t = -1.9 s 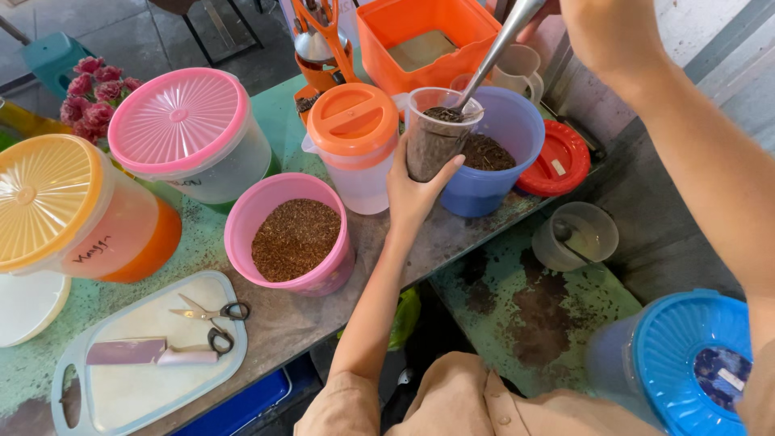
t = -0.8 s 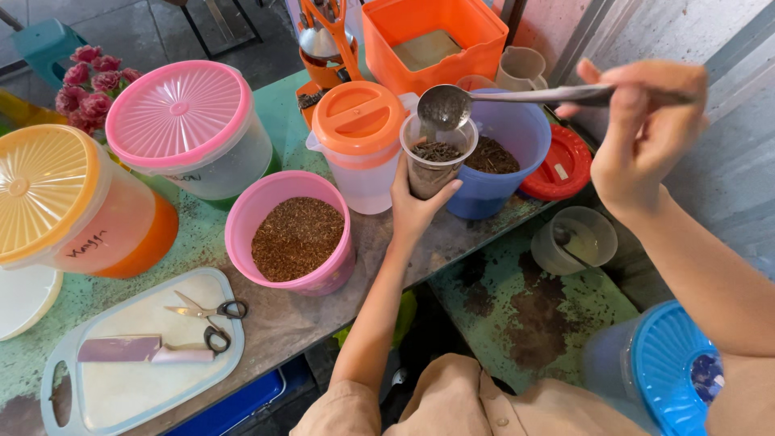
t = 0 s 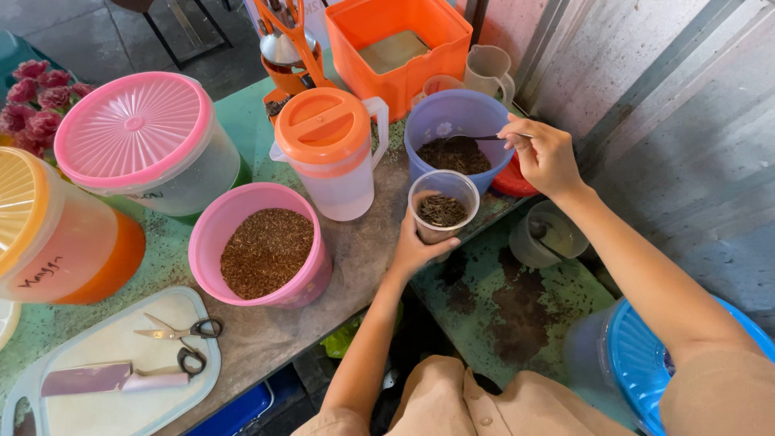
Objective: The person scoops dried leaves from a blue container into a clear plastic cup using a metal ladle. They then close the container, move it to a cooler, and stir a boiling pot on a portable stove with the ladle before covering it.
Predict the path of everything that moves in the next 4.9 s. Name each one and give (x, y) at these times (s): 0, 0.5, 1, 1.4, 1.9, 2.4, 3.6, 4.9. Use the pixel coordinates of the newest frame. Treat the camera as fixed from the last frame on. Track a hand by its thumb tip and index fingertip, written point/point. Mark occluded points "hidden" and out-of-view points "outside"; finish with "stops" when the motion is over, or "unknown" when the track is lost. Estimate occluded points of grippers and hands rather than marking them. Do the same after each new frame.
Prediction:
clear plastic cup of dried leaves: (442, 208) (421, 183) (404, 161) (391, 131) (403, 108) (406, 100) (411, 105) (396, 159)
long metal ladle: (488, 138) (495, 115) (497, 83) (517, 68) (539, 15) hidden outside (475, 93)
left hand: (458, 243)/(435, 195) (444, 217)/(417, 170) (425, 195)/(398, 147) (419, 163)/(384, 129) (430, 136)/(391, 107) (434, 130)/(396, 96) (441, 133)/(397, 87) (416, 190)/(377, 139)
right hand: (506, 133)/(504, 133) (516, 74)/(507, 91) (544, 25)/(525, 42) (583, 14)/(567, 18) outside unknown

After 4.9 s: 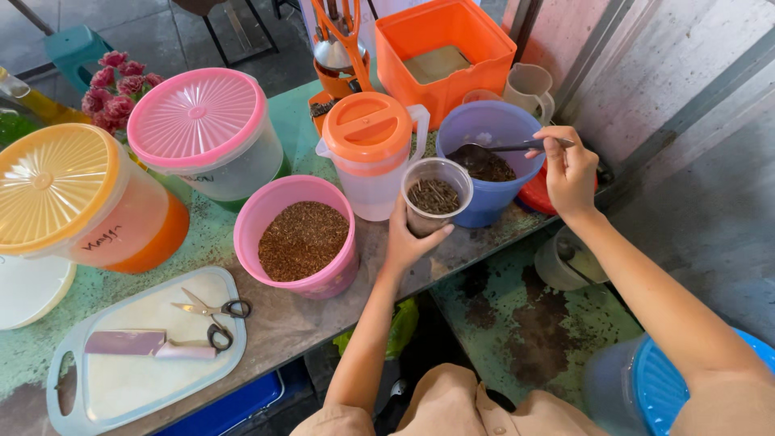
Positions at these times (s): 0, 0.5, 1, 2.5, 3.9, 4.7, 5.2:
clear plastic cup of dried leaves: (434, 197) (427, 207) (425, 204) (421, 184) (409, 206) (402, 207) (402, 194)
long metal ladle: (509, 148) (504, 156) (524, 154) (496, 113) (523, 149) (494, 161) (503, 155)
left hand: (449, 227)/(418, 178) (451, 244)/(409, 202) (442, 234)/(415, 199) (437, 212)/(410, 186) (431, 235)/(398, 204) (425, 234)/(392, 204) (424, 221)/(390, 193)
right hand: (549, 134)/(542, 133) (532, 144)/(526, 149) (555, 121)/(543, 132) (576, 60)/(554, 70) (581, 139)/(575, 135) (520, 125)/(513, 135) (553, 115)/(540, 122)

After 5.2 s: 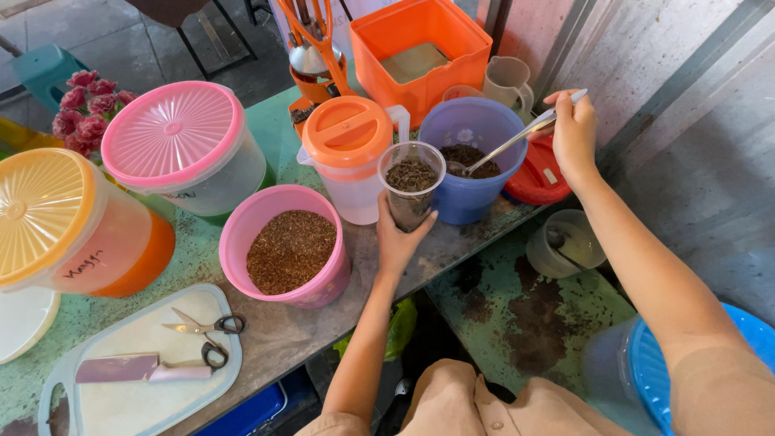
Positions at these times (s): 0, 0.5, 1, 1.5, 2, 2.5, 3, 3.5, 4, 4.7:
clear plastic cup of dried leaves: (411, 185) (417, 176) (424, 170) (426, 170) (424, 170) (410, 196) (399, 208) (416, 188) (410, 179) (412, 181)
long metal ladle: (513, 139) (540, 109) (510, 80) (498, 102) (489, 134) (533, 108) (495, 148) (520, 149) (543, 128) (540, 114)
left hand: (435, 212)/(398, 185) (441, 208)/(406, 181) (445, 202)/(407, 171) (447, 202)/(410, 171) (447, 203)/(412, 171) (432, 225)/(398, 191) (425, 236)/(389, 200) (443, 225)/(412, 188) (437, 211)/(404, 180) (437, 213)/(401, 179)
right hand: (567, 93)/(552, 102) (612, 58)/(602, 58) (600, 14)/(573, 26) (555, 72)/(543, 62) (559, 133)/(554, 125) (621, 92)/(609, 89) (515, 140)/(513, 139) (559, 116)/(552, 113) (612, 91)/(605, 85) (601, 79)/(594, 76)

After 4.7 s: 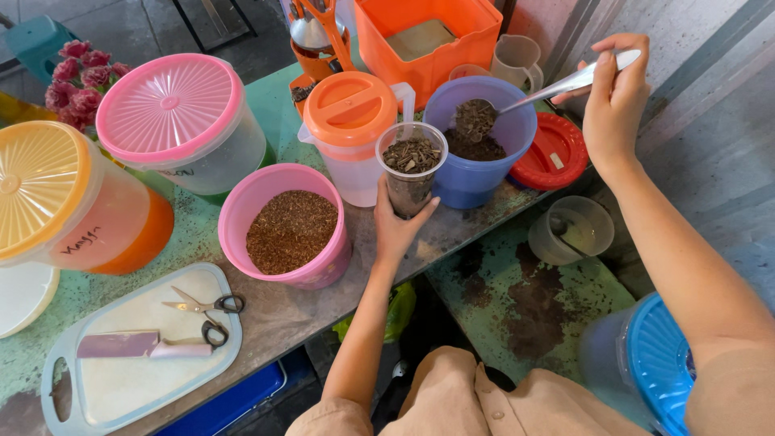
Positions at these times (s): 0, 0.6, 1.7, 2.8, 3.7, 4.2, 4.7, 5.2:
clear plastic cup of dried leaves: (411, 167) (415, 163) (419, 162) (404, 202) (392, 217) (538, 275) (546, 257) (585, 306)
long metal ladle: (542, 94) (556, 56) (503, 118) (522, 141) (520, 148) (520, 149) (564, 148) (726, 386)
left hand: (436, 200)/(399, 165) (439, 194)/(400, 162) (444, 194)/(406, 160) (430, 224)/(387, 195) (422, 241)/(389, 215) (527, 308)/(515, 251) (541, 293)/(528, 241) (571, 334)/(572, 287)
right hand: (608, 55)/(600, 53) (648, 14)/outside (574, 130)/(565, 123) (565, 177)/(561, 175) (586, 170)/(573, 163) (604, 156)/(589, 157) (652, 190)/(637, 187) outside

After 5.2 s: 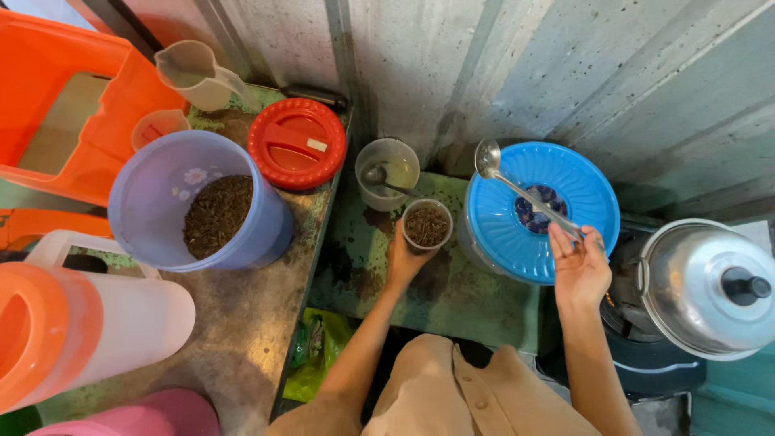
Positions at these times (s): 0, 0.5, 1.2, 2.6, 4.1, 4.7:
long metal ladle: (534, 201) (493, 209) (408, 260) (360, 271) (341, 296) (341, 296)
red round lid: (297, 144) (297, 144) (297, 144) (297, 144) (48, 304) outside
left hand: (438, 246)/(412, 213) (443, 241)/(416, 206) (397, 280)/(382, 256) (333, 313)/(327, 301) outside (200, 403)/outside
right hand: (594, 234)/(586, 230) (553, 234)/(545, 231) (476, 255)/(466, 257) (387, 257)/(377, 252) (145, 293)/(61, 296) (103, 404)/outside

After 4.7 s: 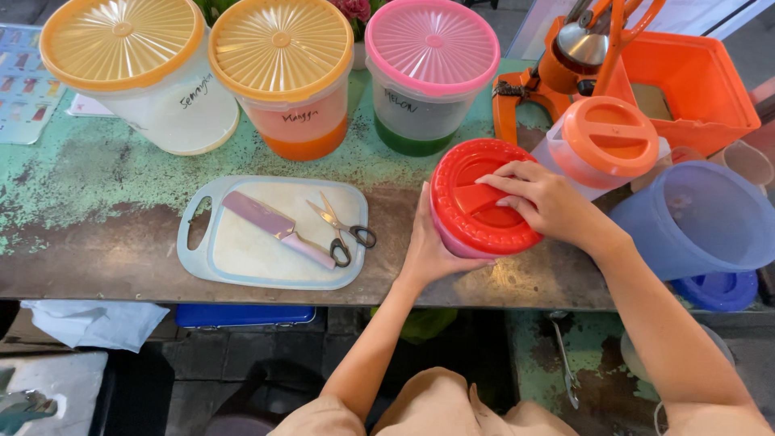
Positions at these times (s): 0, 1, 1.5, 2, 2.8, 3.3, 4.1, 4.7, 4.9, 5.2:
red round lid: (488, 195) (484, 200) (481, 201) (483, 203) (493, 200) (488, 204) (483, 209) stops
left hand: (489, 264)/(422, 183) (484, 262)/(419, 177) (483, 262)/(433, 175) (469, 268)/(440, 171) (447, 263)/(446, 168) (448, 263)/(447, 171) (475, 287)/(414, 193) (485, 276)/(406, 200) stops
right hand: (505, 205)/(483, 181) (475, 210)/(483, 181) (457, 198)/(484, 175) (467, 210)/(486, 183) (504, 206)/(478, 175) (499, 216)/(473, 183) (442, 194)/(420, 157) (458, 194)/(440, 147) (482, 154)/(470, 92) (450, 199)/(449, 164)

